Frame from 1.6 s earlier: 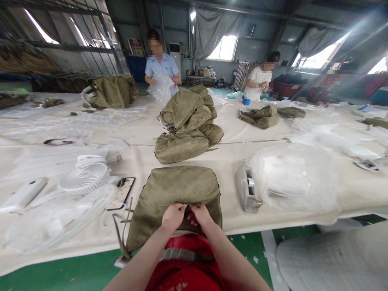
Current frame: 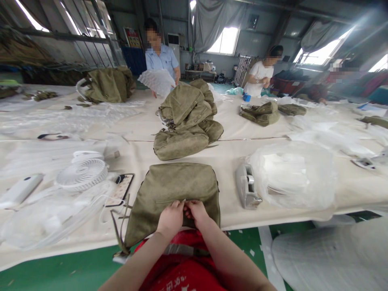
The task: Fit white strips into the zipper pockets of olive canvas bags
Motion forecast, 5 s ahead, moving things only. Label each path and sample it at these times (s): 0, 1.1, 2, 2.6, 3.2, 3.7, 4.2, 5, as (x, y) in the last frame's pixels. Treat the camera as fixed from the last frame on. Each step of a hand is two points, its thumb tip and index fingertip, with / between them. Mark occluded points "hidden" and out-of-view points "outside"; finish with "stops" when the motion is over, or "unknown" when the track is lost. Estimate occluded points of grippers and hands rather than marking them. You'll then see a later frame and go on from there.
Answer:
right hand: (185, 203)/(184, 206) (258, 195)/(258, 198) (254, 215)/(257, 219) (185, 204)/(188, 210) (185, 208)/(184, 212) (185, 207)/(188, 210) (184, 206)/(188, 209) (186, 203)/(186, 208)

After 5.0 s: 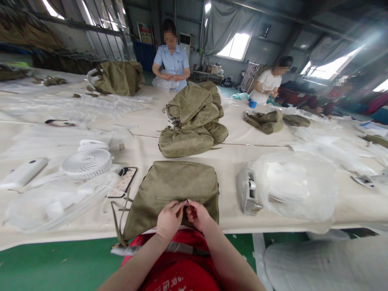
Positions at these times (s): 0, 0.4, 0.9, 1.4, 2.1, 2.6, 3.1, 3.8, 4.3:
left hand: (180, 207)/(186, 203) (180, 207)/(183, 204) (183, 200)/(185, 202) (189, 196)/(191, 196) (191, 198)/(190, 197) (196, 197)/(198, 182) (175, 208)/(170, 187) stops
right hand: (188, 201)/(187, 207) (185, 204)/(187, 210) (187, 205)/(188, 211) (192, 201)/(192, 207) (199, 201)/(196, 205) (199, 206)/(197, 210) (189, 202)/(195, 191) (191, 201)/(193, 189) (189, 209)/(188, 206)

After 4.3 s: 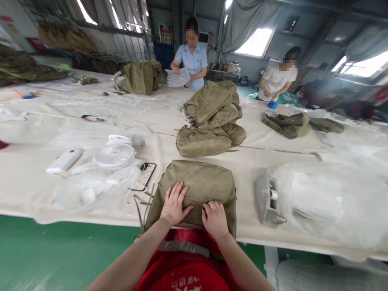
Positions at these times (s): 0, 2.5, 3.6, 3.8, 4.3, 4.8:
olive canvas bag: (194, 194) (199, 183) (204, 185) (205, 185) (204, 189) (202, 196)
long white strip: hidden (295, 197) outside outside outside outside
left hand: (191, 206)/(188, 188) (179, 187)/(176, 180) (121, 241)/(122, 246) (113, 241)/(117, 245) (118, 252)/(119, 256) (127, 265)/(128, 268)
right hand: (206, 211)/(204, 208) (269, 215)/(270, 199) (154, 221)/(155, 216) (154, 223)/(153, 223) (159, 237)/(163, 227) (154, 257)/(155, 248)

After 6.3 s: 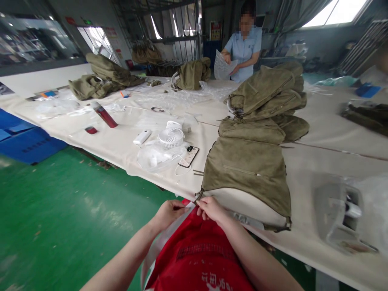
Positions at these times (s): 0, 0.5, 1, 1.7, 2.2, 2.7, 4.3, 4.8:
long white strip: (164, 235) (175, 229) (174, 223) (180, 222) (183, 217) (200, 194) hidden hidden
left hand: (190, 208)/(187, 214) (200, 197)/(196, 204) unknown
right hand: (196, 200)/(198, 209) (203, 198)/(202, 195) (202, 189)/(205, 200) (201, 187)/(201, 197) (199, 187)/(199, 195) unknown

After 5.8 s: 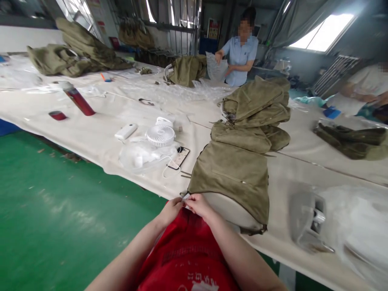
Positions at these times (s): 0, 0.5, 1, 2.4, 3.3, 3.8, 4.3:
olive canvas bag: (232, 178) (231, 177) (230, 181) (230, 185) (228, 189) stops
long white strip: (185, 198) (185, 202) (184, 203) (167, 232) (120, 275) (118, 270) (123, 260)
right hand: (182, 200)/(186, 205) (185, 207)/(183, 211) (185, 206)/(186, 212) (186, 201)/(184, 216) (121, 267)/(128, 266) (119, 260)/(127, 260) (123, 265)/(125, 260)

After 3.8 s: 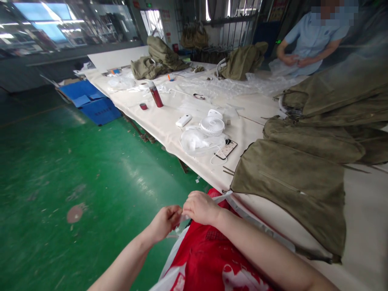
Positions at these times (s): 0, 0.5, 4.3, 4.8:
olive canvas bag: (291, 189) (291, 189) hidden (257, 176)
long white strip: (184, 218) (186, 212) (328, 284) (328, 284)
right hand: (182, 212)/(186, 215) (185, 217)/(186, 214) outside outside

